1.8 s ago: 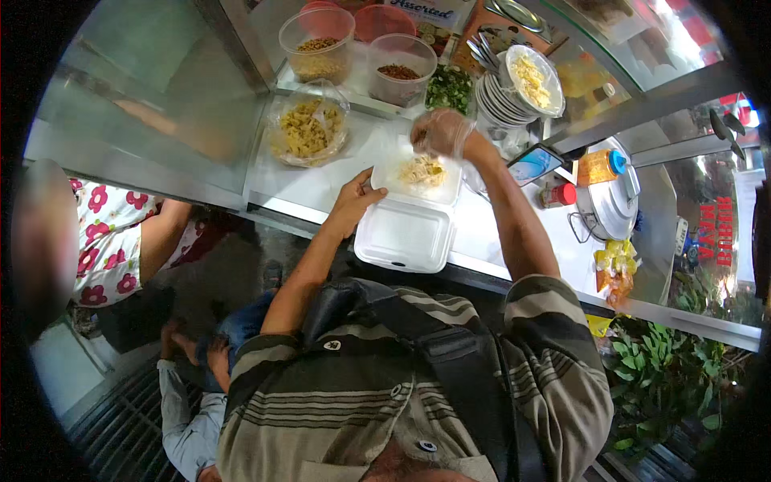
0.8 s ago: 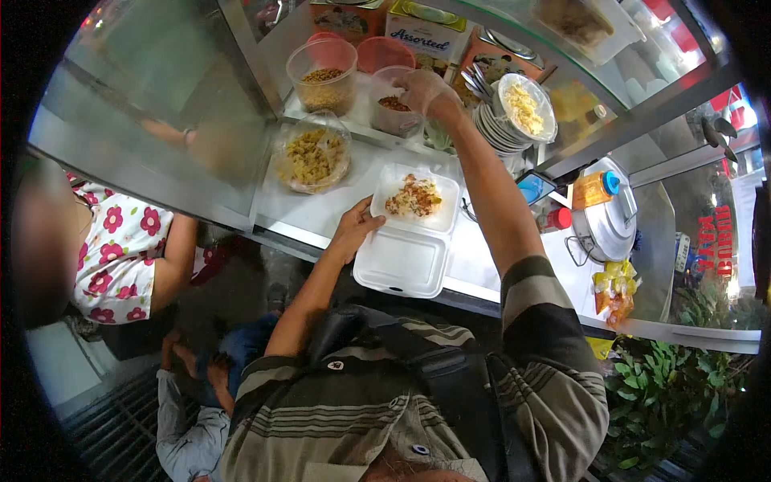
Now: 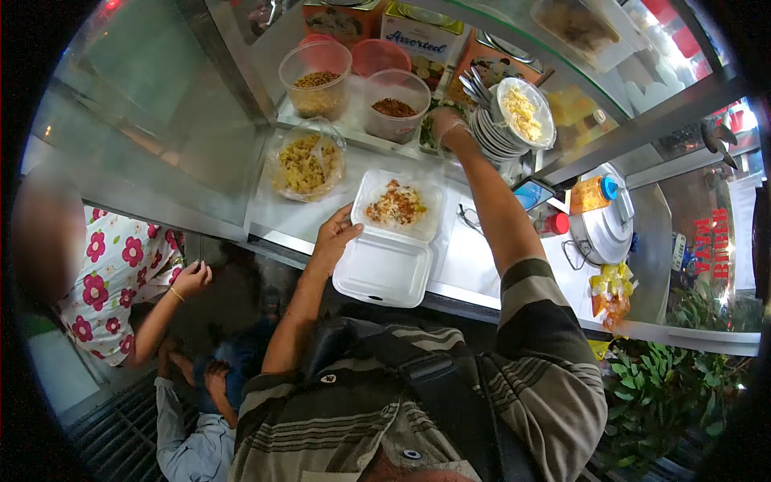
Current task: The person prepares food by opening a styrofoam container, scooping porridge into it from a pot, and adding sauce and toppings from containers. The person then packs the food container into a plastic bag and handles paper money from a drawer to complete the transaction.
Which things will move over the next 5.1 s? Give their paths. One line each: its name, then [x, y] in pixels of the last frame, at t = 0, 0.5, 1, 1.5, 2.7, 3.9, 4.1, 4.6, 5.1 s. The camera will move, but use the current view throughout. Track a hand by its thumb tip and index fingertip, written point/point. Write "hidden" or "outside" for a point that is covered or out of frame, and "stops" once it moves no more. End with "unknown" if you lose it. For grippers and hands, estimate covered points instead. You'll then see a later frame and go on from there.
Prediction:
white styrofoam clamshell container: [390, 236] [391, 237] [374, 251] [380, 243] [355, 226] [377, 274] [371, 270] [339, 302] [339, 302]
left hand: [361, 228]/[358, 205] [363, 225]/[361, 203] [355, 232]/[352, 212] [360, 223]/[358, 203] [354, 229]/[350, 202] [363, 242]/[358, 219] [357, 240]/[352, 217] [282, 205]/[269, 194] [284, 212]/[274, 201]
right hand: [431, 128]/[432, 122] [436, 129]/[436, 127] [418, 142]/[417, 135] [423, 198]/[424, 193] [309, 71]/[312, 69] [388, 203]/[385, 197] [380, 203]/[378, 196] [294, 191]/[297, 180] [308, 201]/[305, 186]

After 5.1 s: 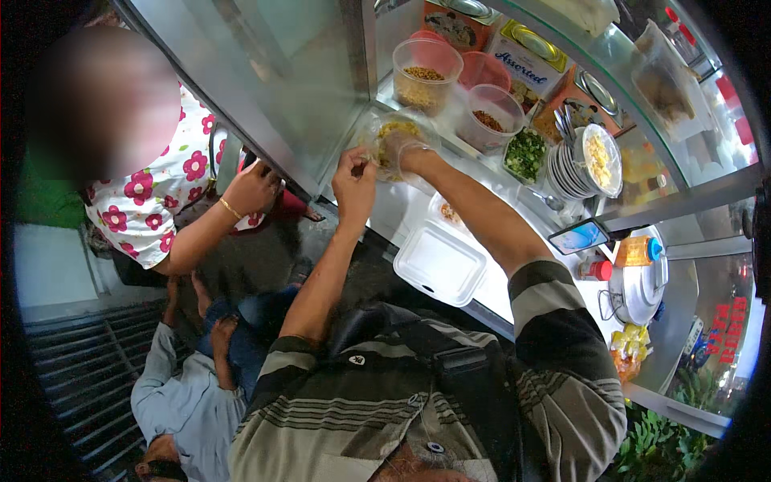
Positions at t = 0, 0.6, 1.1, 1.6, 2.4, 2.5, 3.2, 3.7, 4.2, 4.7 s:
white styrofoam clamshell container: [446, 247] [446, 247] [446, 247] [431, 236] [469, 211] [470, 209] [456, 207] [440, 207] stops
left hand: [373, 163]/[366, 151] [376, 162]/[370, 151] [389, 214]/[376, 198] [363, 239]/[362, 225] [447, 200]/[442, 177] [449, 199]/[444, 176] [450, 201]/[443, 179] [601, 106]/[599, 116] [502, 175]/[499, 182] [521, 153]/[522, 154]
right hand: [390, 166]/[390, 152] [443, 144]/[444, 139] [468, 191]/[463, 182] [504, 203]/[500, 199] [463, 189]/[460, 183] [464, 187]/[461, 180] [467, 184]/[465, 180] [597, 146]/[615, 110] [498, 236]/[514, 203] [550, 205]/[559, 190]

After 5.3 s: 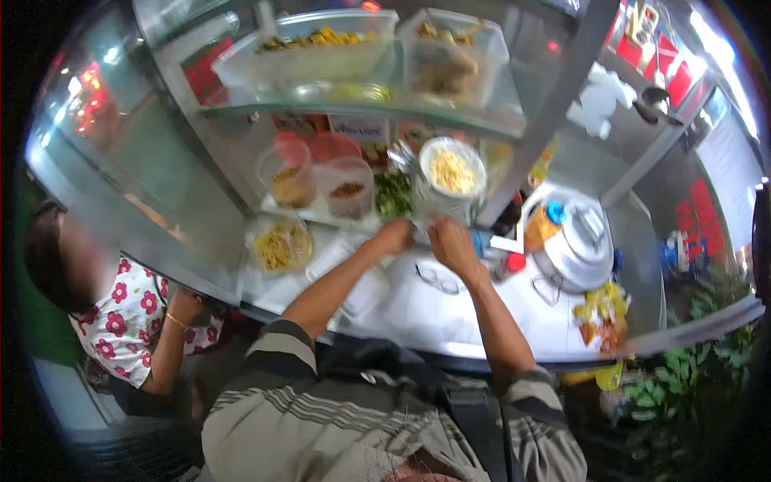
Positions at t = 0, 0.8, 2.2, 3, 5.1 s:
clear plastic carrier bag: hidden hidden outside outside [470, 342]
left hand: [413, 240]/[415, 234] [407, 228]/[403, 225] outside outside outside
right hand: [437, 235]/[437, 229] [404, 30]/[395, 15] outside outside [521, 321]/[517, 315]

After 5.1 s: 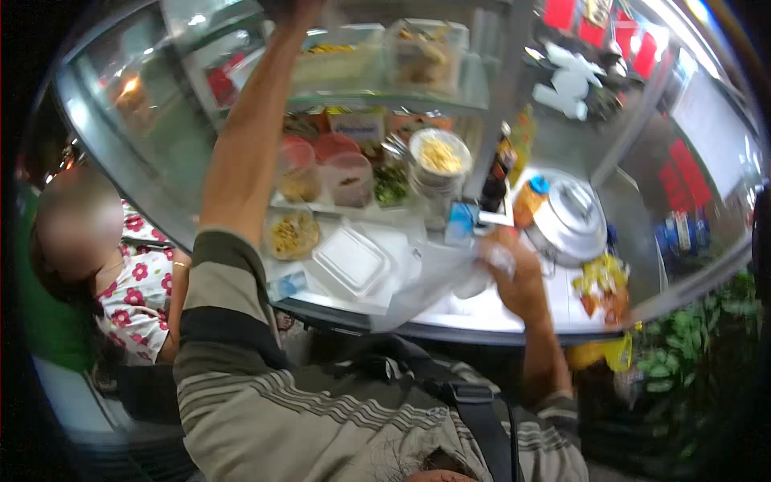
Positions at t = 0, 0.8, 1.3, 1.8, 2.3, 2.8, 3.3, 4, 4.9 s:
white styrofoam clamshell container: [352, 259] [352, 259] [352, 259] [352, 259] [352, 259] [352, 259] [359, 243] [532, 297] [486, 293]
clear plastic carrier bag: [440, 277] [440, 243] [460, 311] [488, 303] [454, 289] [403, 307] [391, 303] [503, 250] [496, 284]
left hand: outside [450, 245]/[449, 242] [464, 284]/[458, 280] [460, 262]/[461, 242] [407, 291]/[423, 293] [348, 298]/[345, 290] [348, 266]/[350, 255] [499, 232]/[499, 245] [524, 238]/[524, 236]
right hand: [486, 254]/[483, 250] [479, 261]/[471, 264] [466, 291]/[471, 288] [481, 269]/[483, 261] [492, 268]/[486, 266] [439, 268]/[438, 249] [363, 233]/[372, 230] [548, 271]/[540, 264] [499, 280]/[498, 272]

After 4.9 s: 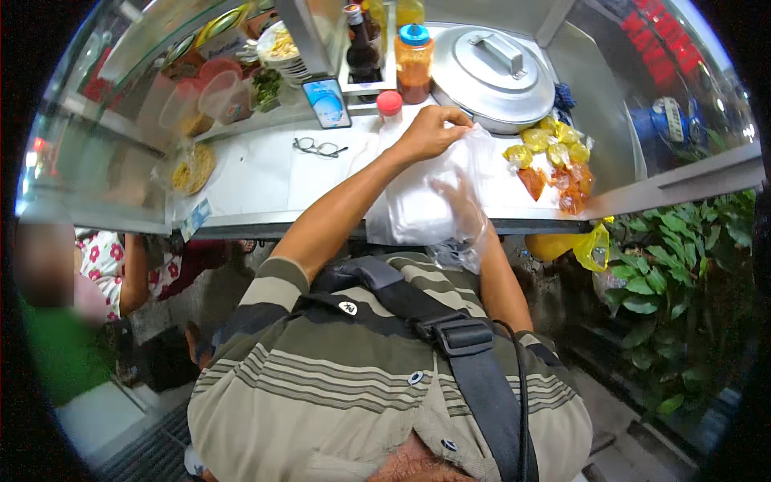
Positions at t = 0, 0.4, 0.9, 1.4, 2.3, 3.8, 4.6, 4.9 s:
white styrofoam clamshell container: [428, 199] [444, 149] [416, 166] [397, 151] stops
clear plastic carrier bag: [434, 193] [444, 162] [414, 183] [413, 177] [403, 181] [358, 150] [409, 120] [407, 131]
orange chili sauce packet: [532, 182] [532, 182] [532, 182] [532, 182] [532, 182] hidden [534, 160] [506, 150]
yellow broth packet: [518, 155] [518, 155] [518, 155] [518, 155] [518, 155] [518, 155] [518, 155] [520, 133]
left hand: [462, 131]/[463, 127] [397, 161]/[396, 147] [373, 192]/[377, 186] [401, 92]/[408, 81] [373, 137]/[391, 129] [335, 108]/[347, 112] [334, 79]/[353, 65] [329, 84]/[344, 70]
right hand: [438, 185]/[440, 172] [452, 148]/[456, 140] [430, 144]/[439, 149] [436, 206]/[438, 186] outside unknown

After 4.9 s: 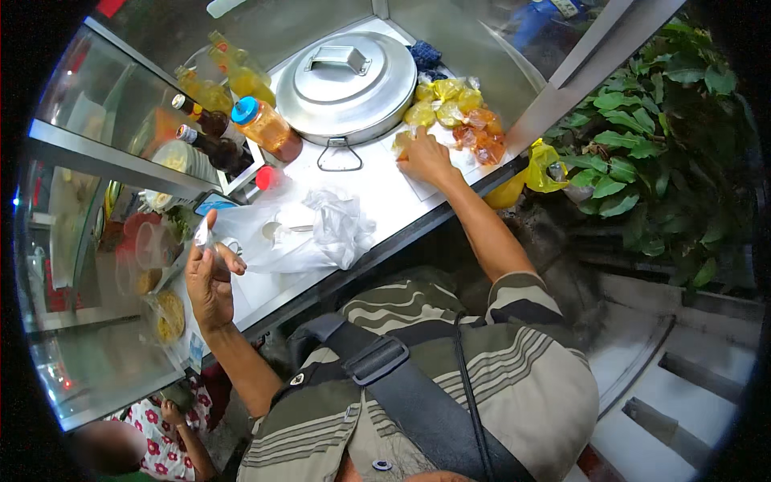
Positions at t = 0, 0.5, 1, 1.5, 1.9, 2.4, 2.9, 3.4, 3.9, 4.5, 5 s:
white styrofoam clamshell container: [304, 237] [304, 237] [304, 237] [304, 237] [304, 237] [304, 237] [304, 237] [317, 287] [315, 337] [296, 389] [232, 399]
clear plastic carrier bag: [295, 231] [319, 243] [279, 226] [278, 243] [289, 229] [336, 236] [326, 243] [308, 273] [292, 327] [272, 387] [212, 402]
orange chili sauce packet: [407, 158] [308, 199] [297, 214] [305, 212] [305, 212] [305, 212] [305, 212] [300, 259] hidden hidden hidden
yellow broth packet: [404, 143] [279, 216] [296, 200] [299, 208] [301, 213] [304, 219] [304, 219] [288, 253] [274, 311] [235, 344] [213, 364]
small bag of pink crackers: hidden hidden hidden hidden hidden [591, 218] [300, 269] [292, 306] [277, 361] [253, 395] [200, 390]
left hand: [208, 246]/[214, 214] [234, 258]/[242, 212] [205, 235]/[218, 198] [218, 235]/[216, 203] [231, 233]/[224, 206] [237, 247]/[254, 216] [218, 286]/[242, 240] [257, 314]/[252, 298] [269, 397]/[265, 383] [248, 430]/[238, 409] [225, 395]/[219, 371]
right hand: [412, 157]/[410, 136] [303, 218]/[288, 197] [351, 208]/[350, 192] [490, 153]/[490, 150] [507, 167]/[509, 164] [587, 223]/[588, 218] [324, 262]/[309, 232] [303, 284]/[290, 292] [220, 422]/[213, 412] [206, 453]/[196, 447] [307, 347]/[296, 340]

